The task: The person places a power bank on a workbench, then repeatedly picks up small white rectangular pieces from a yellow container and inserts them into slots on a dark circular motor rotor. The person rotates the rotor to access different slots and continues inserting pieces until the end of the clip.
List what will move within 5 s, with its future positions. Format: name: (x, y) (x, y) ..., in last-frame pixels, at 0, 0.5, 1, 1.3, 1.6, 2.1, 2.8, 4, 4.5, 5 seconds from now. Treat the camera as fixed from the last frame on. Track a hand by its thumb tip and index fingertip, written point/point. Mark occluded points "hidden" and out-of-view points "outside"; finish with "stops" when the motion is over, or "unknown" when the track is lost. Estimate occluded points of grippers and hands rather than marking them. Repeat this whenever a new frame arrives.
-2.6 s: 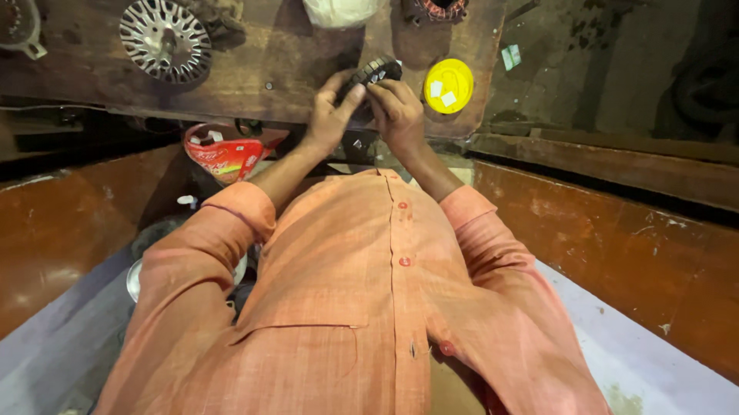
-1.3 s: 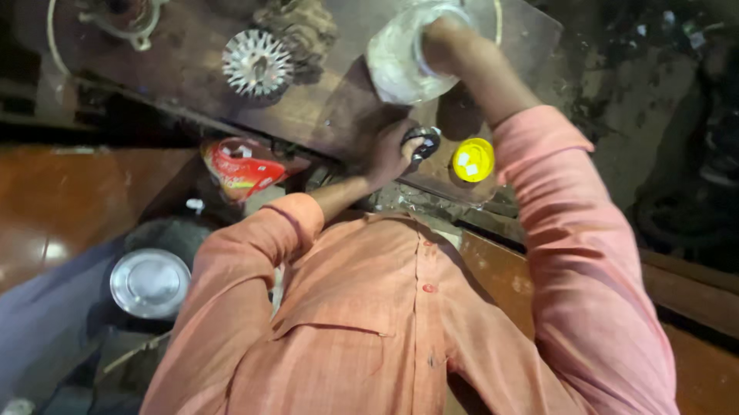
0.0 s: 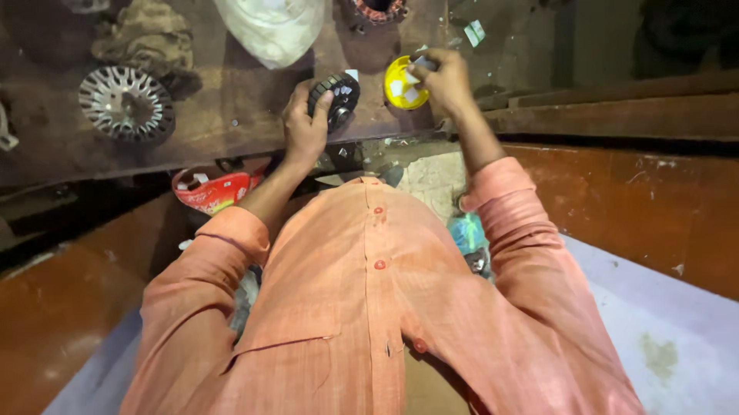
dark slotted motor rotor: (336, 100) (337, 97) (341, 97) (342, 87) (341, 86) (337, 95) (335, 99) (332, 104) (336, 97) (337, 95)
bunch of small white pieces: (418, 69) (409, 82) stops
small white rectangular piece: hidden hidden (404, 82) (361, 100) (359, 104) (349, 82) (339, 89) hidden hidden hidden
left hand: (327, 94)/(317, 85) (329, 89)/(320, 78) (354, 110)/(336, 78) (357, 107)/(351, 98) (355, 109)/(350, 100) (328, 87)/(320, 63) (324, 92)/(327, 74) (329, 98)/(319, 84) (350, 118)/(342, 96) (345, 113)/(342, 105)
right hand: (407, 66)/(409, 55) (417, 72)/(420, 52) (404, 78)/(404, 69) (371, 103)/(364, 97) (371, 104)/(367, 102) (351, 91)/(357, 91) (340, 96)/(345, 88) (415, 77)/(424, 62) (378, 106)/(375, 98) (363, 110)/(358, 106)

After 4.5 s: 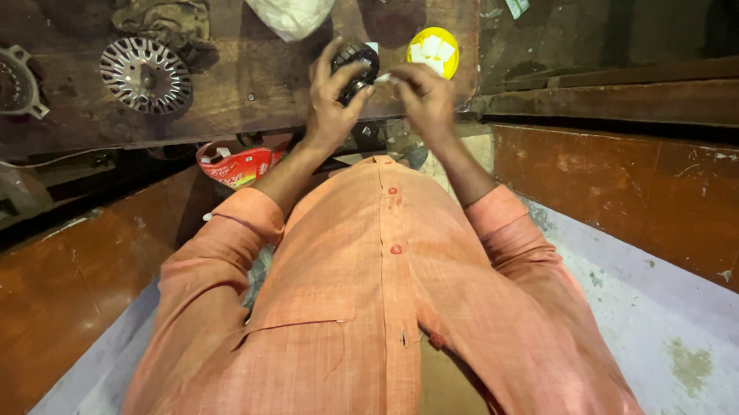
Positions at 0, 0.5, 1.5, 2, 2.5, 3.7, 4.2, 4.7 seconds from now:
small white rectangular piece: (383, 78) (370, 83) (350, 68) hidden hidden hidden hidden hidden
left hand: (369, 92)/(361, 68) (364, 87)/(360, 77) (340, 62)/(343, 52) (343, 60)/(344, 51) (342, 64)/(335, 50) (363, 72)/(356, 56) (350, 53)/(358, 49) (344, 56)/(347, 38)
right hand: (399, 80)/(396, 71) (383, 83)/(378, 79) (354, 75)/(359, 67) (356, 82)/(356, 71) (355, 72)/(359, 62) (376, 75)/(378, 56) (362, 70)/(369, 60) (364, 74)/(370, 70)

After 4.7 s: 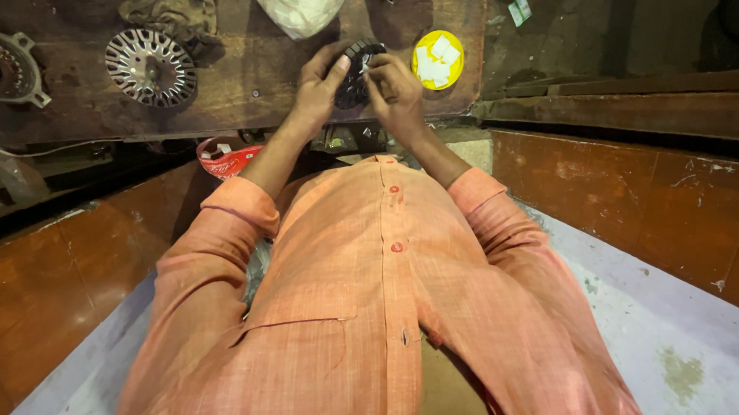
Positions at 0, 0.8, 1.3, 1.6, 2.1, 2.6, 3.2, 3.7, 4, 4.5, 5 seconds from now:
small white rectangular piece: hidden hidden hidden hidden hidden hidden hidden hidden (370, 82) (369, 62) (354, 64)
left hand: (347, 58)/(350, 40) (344, 59)/(352, 48) (343, 60)/(351, 49) (343, 67)/(345, 49) (344, 71)/(335, 54) (352, 70)/(340, 51) (351, 62)/(338, 48) (364, 83)/(347, 42) (363, 86)/(361, 78) (347, 67)/(348, 51) (343, 59)/(347, 46)
right hand: (366, 76)/(372, 73) (360, 74)/(362, 63) (358, 71)/(362, 59) (356, 69)/(363, 57) (355, 68)/(360, 33) (362, 69)/(374, 27) (431, 52)/(444, 42) (412, 68)/(415, 50) (379, 86)/(374, 78) (372, 70)/(376, 70) (354, 68)/(361, 65)

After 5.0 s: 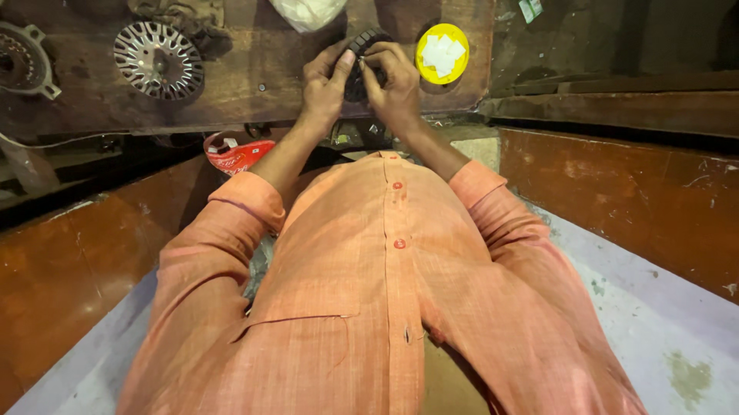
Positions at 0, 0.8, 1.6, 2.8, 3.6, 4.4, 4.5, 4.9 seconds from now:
small white rectangular piece: hidden hidden hidden (388, 58) (372, 51) stops
right hand: (362, 64)/(369, 60) (363, 70)/(366, 57) (430, 64)/(438, 49) (396, 67)/(397, 55) (375, 58)/(382, 58) (369, 60)/(373, 54) (370, 69)/(375, 57) (371, 62)/(376, 51)

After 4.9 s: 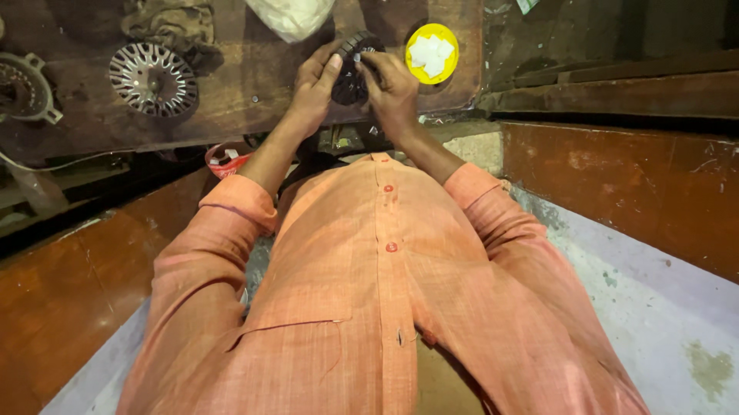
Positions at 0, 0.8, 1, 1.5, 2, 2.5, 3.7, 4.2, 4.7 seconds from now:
small white rectangular piece: hidden hidden (410, 55) (368, 72) (364, 58) (352, 62) hidden hidden hidden
left hand: (339, 58)/(347, 41) (353, 59)/(342, 38) (363, 77)/(348, 36) (362, 78)/(358, 69) (347, 69)/(356, 57) (346, 67)/(342, 46) (347, 66)/(338, 49) (346, 55)/(337, 38) (357, 82)/(356, 73)
right hand: (359, 66)/(363, 55) (423, 59)/(430, 45) (417, 56)/(417, 43) (380, 75)/(375, 70) (366, 65)/(372, 65) (356, 69)/(359, 64) (395, 48)/(398, 35) (415, 45)/(425, 39) (369, 78)/(366, 72)

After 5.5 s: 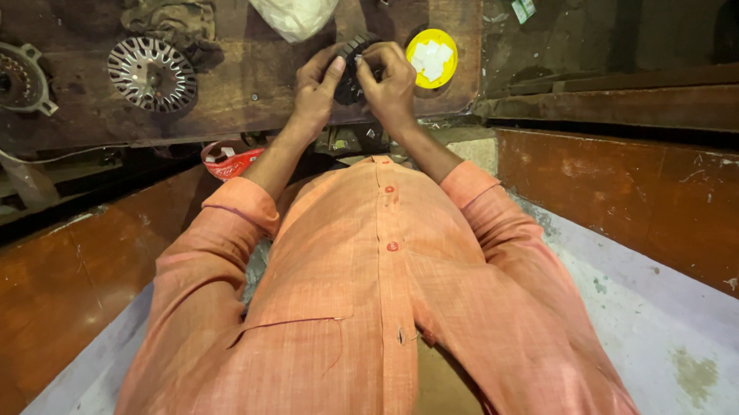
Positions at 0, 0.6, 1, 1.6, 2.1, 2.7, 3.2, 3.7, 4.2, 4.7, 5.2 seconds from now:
small white rectangular piece: hidden hidden hidden (419, 46) (367, 79) (359, 66) (357, 61) (360, 61) hidden hidden hidden
left hand: (342, 60)/(348, 48) (340, 61)/(350, 47) (343, 67)/(344, 45) (356, 59)/(346, 36) (363, 81)/(361, 72) (343, 60)/(340, 39) (344, 59)/(350, 47) (346, 60)/(352, 47) (342, 60)/(347, 47) (348, 68)/(336, 53) (347, 63)/(340, 43)
right hand: (360, 60)/(366, 60) (357, 73)/(360, 59) (375, 64)/(381, 51) (417, 46)/(422, 38) (375, 82)/(373, 76) (361, 77)/(364, 71) (356, 69)/(360, 64) (358, 78)/(365, 62) (358, 69)/(361, 56) (421, 63)/(426, 48) (421, 57)/(427, 44)

